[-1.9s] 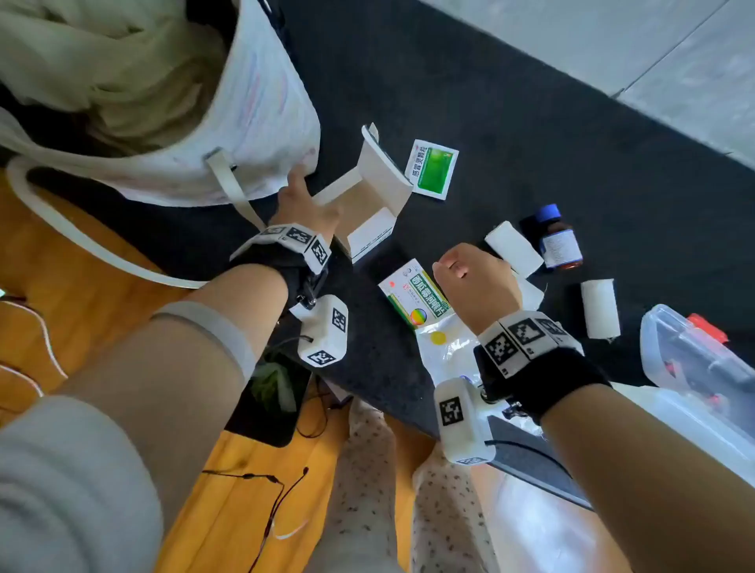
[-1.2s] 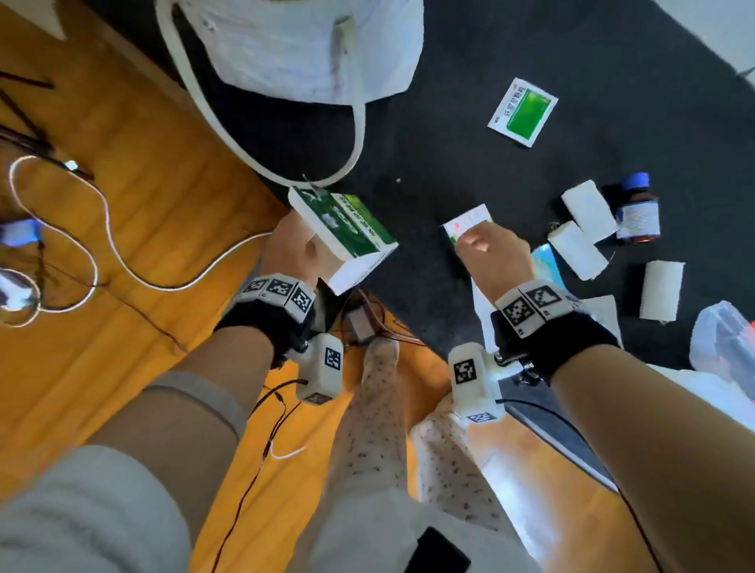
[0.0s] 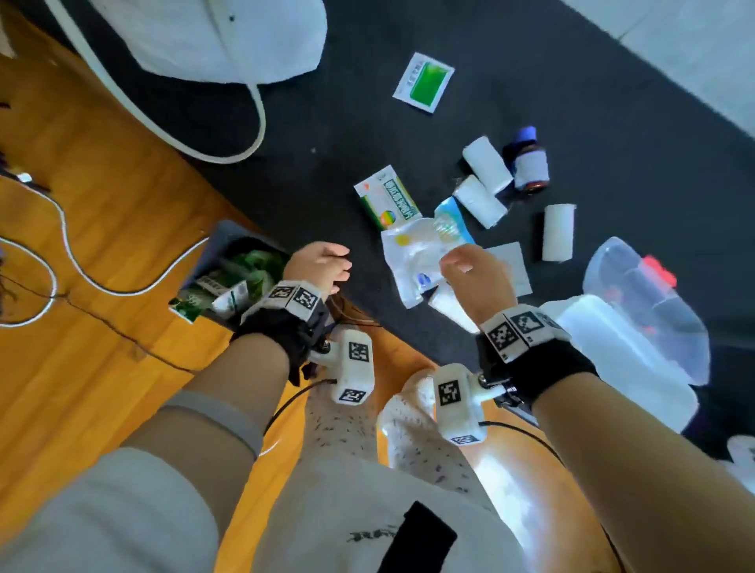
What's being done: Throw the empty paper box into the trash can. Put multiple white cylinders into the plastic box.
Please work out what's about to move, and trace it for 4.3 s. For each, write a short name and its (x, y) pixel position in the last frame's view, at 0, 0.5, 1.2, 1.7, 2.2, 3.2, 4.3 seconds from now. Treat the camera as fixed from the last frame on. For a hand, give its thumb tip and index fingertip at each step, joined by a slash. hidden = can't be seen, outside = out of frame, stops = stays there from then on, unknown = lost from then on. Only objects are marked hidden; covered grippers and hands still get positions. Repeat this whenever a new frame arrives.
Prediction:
white gauze roll: (451, 307) (451, 307) (464, 318) (465, 181) (484, 206) (405, 126) (568, 321)
white gauze roll: (480, 201) (480, 201) (480, 201) (480, 201) (464, 181) (430, 137) (594, 343)
white gauze roll: (487, 164) (487, 164) (487, 164) (487, 164) (487, 164) (484, 159) (751, 390)
white gauze roll: (558, 232) (558, 232) (558, 232) (562, 218) (562, 234) (467, 178) (723, 401)
left hand: (341, 264)/(351, 254) (447, 271)/(465, 265) (456, 323)/(479, 309) (475, 198)/(476, 177) (490, 216)/(493, 198) (448, 141)/(423, 114) (643, 359)/(605, 330)
right hand: (448, 263)/(440, 262) (522, 297)/(513, 292) (552, 311)/(534, 299) (556, 242)/(582, 210) (546, 236)/(572, 234) (452, 186)/(468, 171) (706, 376)/(686, 384)

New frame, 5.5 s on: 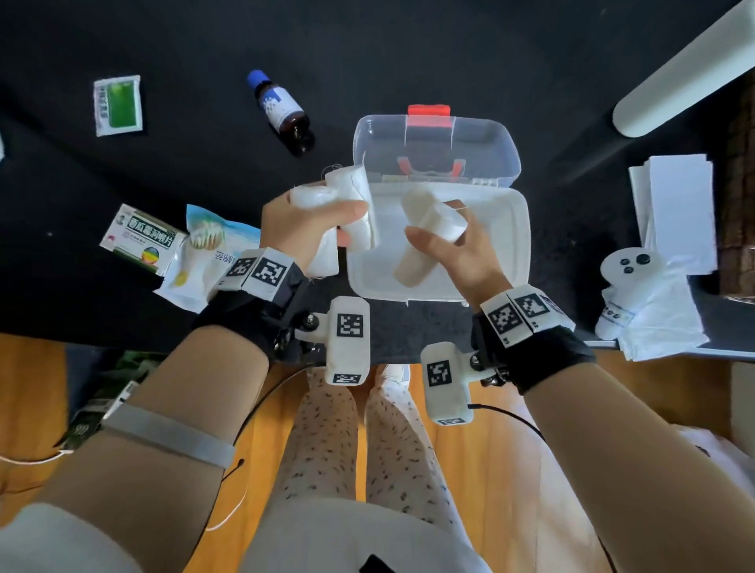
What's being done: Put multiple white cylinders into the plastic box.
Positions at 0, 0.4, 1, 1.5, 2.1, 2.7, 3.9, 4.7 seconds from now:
white gauze roll: (316, 227) (287, 235) (343, 197) (323, 229) (294, 242) (302, 231) (320, 246) (320, 249)
white gauze roll: (353, 207) (328, 214) (370, 249) (370, 249) (370, 249) hidden (383, 255) (354, 241)
white gauze roll: (418, 262) (371, 261) (403, 238) (403, 238) (401, 223) (383, 216) (372, 211) (372, 211)
white gauze roll: (434, 216) (383, 240) (435, 211) (435, 238) stops
left hand: (363, 209)/(356, 213) (334, 212)/(322, 204) (385, 168)/(357, 162) (351, 204)/(331, 191) (323, 211)/(311, 207) (332, 228)/(321, 199) (356, 247)/(355, 234) (353, 241)/(337, 219)
right hand: (402, 231)/(417, 217) (373, 239)/(390, 219) (411, 235)/(427, 196) (414, 252)/(443, 215) (374, 266)/(380, 217) (379, 231)/(389, 206) (397, 239)/(401, 219) (363, 270)/(375, 239)

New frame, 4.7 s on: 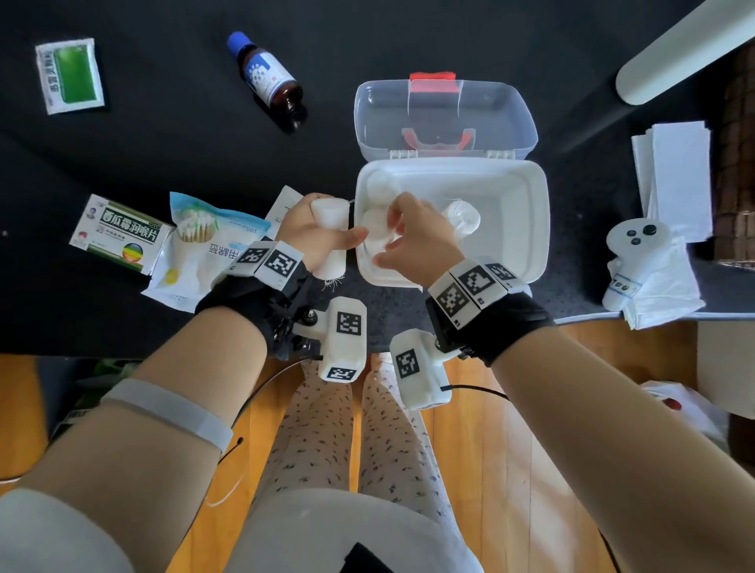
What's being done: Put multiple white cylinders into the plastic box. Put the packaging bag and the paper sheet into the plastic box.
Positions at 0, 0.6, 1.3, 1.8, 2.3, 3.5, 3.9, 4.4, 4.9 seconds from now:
white gauze roll: (330, 236) (385, 164) (414, 181) (429, 190) stops
white gauze roll: (461, 217) (461, 224) (435, 237) (425, 231) (416, 223) (423, 221) stops
left hand: (367, 226)/(345, 202) (401, 154)/(401, 119) (424, 211)/(420, 161) (398, 238)/(367, 187) (394, 248)/(366, 191) (379, 248)/(377, 240) (297, 210)/(293, 202) (128, 267)/(118, 260) (172, 280)/(172, 287)
right hand: (377, 256)/(390, 223) (447, 244)/(449, 200) (421, 253)/(438, 229) (412, 255)/(444, 188) (408, 241)/(431, 187) (406, 266)/(404, 235) (417, 238)/(454, 183) (238, 258)/(255, 220) (291, 237)/(326, 207)

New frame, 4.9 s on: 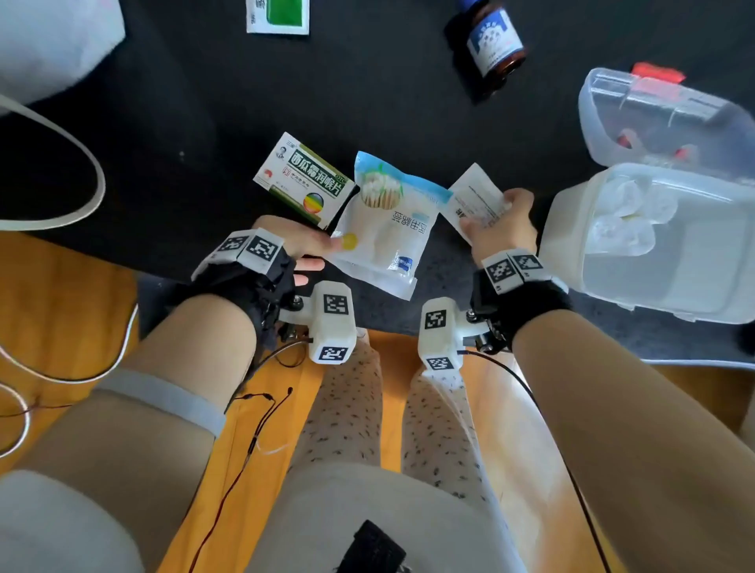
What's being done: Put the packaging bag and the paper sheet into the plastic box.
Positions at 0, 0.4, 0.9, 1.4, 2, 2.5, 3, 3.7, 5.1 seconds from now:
blue and white cotton swab bag: (387, 225) (403, 226) (551, 161) outside outside outside (714, 250) (617, 261) (618, 271)
green and white sachet: (474, 201) (480, 240) (701, 158) outside outside outside outside (686, 278) (402, 96)
left hand: (352, 241)/(334, 245) (382, 264)/(373, 261) (551, 164)/(554, 155) outside outside outside (611, 258)/(629, 239) (627, 251)/(621, 238) (285, 1)/(238, 26)
right hand: (467, 219)/(507, 195) (471, 246)/(477, 248) (614, 209)/(652, 140) outside outside outside (740, 265)/outside (662, 281)/(638, 264) (403, 121)/(407, 92)

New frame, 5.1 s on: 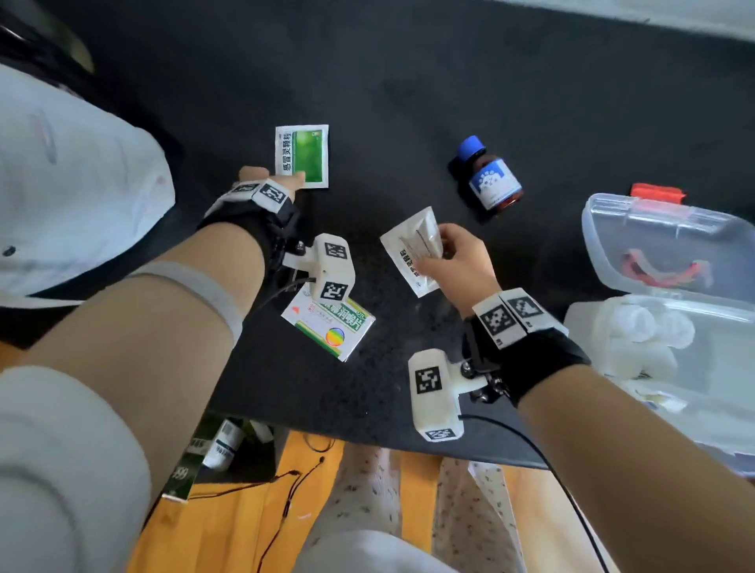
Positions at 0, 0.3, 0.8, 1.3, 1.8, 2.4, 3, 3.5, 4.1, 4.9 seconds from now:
blue and white cotton swab bag: (652, 396) (652, 396) (652, 396) (652, 396) (652, 396) (652, 396) (652, 396) (652, 396) (637, 381) (643, 382)
green and white sachet: (413, 249) (433, 262) (450, 265) (456, 274) (459, 271) (689, 258) outside outside (717, 400) (642, 397)
green and white sachet: (302, 156) (317, 154) (333, 164) (347, 176) (379, 189) (638, 242) outside outside (716, 406) (639, 397)
left hand: (308, 168)/(268, 180) (315, 170)/(305, 175) (320, 185)/(329, 171) (323, 196)/(309, 169) (373, 206)/(369, 206) (658, 207)/(681, 221) outside outside (665, 372)/(685, 364) (669, 393)/(696, 365)
right hand: (416, 263)/(417, 242) (433, 277)/(434, 253) (449, 282)/(454, 263) (454, 293)/(459, 271) (459, 290)/(464, 270) (705, 278)/outside outside outside outside (754, 411)/(730, 404)

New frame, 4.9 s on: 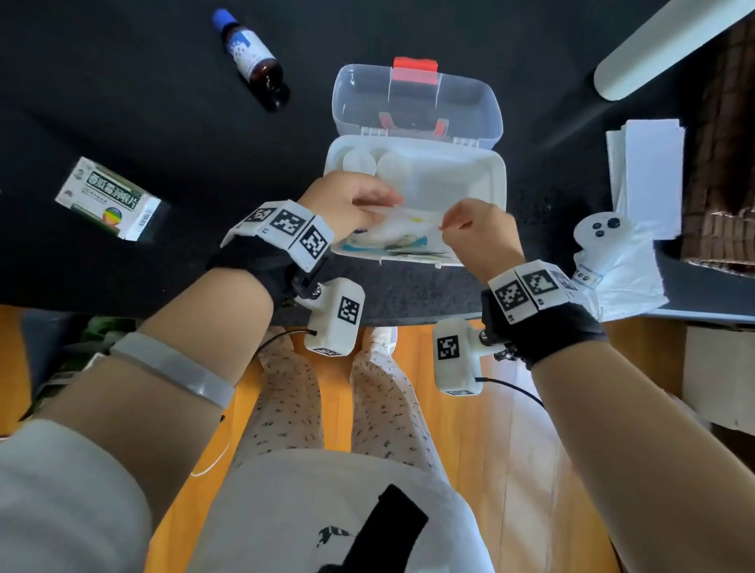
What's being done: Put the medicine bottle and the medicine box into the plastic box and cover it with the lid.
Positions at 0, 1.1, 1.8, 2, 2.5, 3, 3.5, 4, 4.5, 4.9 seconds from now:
brown medicine bottle with blue cap: (249, 53) (240, 51) (299, 85) (421, 99) (471, 196) (432, 193) (429, 194) (410, 203) stops
white and green medicine box: (107, 198) (97, 186) (143, 148) (241, 91) (357, 143) (347, 150) (350, 152) (357, 160) (439, 102) (470, 125)
left hand: (376, 216)/(401, 192) (165, 181)/(79, 172) (197, 161)/(78, 124) (295, 111)/(178, 72) (403, 183)/(304, 108) (375, 167)/(295, 116) (381, 174)/(304, 112) (368, 171)/(322, 110) (429, 110)/(423, 84) (364, 116)/(343, 79)
right hand: (453, 228)/(435, 225) (238, 69)/(253, 36) (276, 117)/(315, 20) (403, 102)/(441, 53) (456, 199)/(467, 167) (438, 207)/(433, 174) (423, 180)/(450, 169) (417, 169)/(418, 197) (447, 126)/(463, 87) (481, 156)/(483, 122)

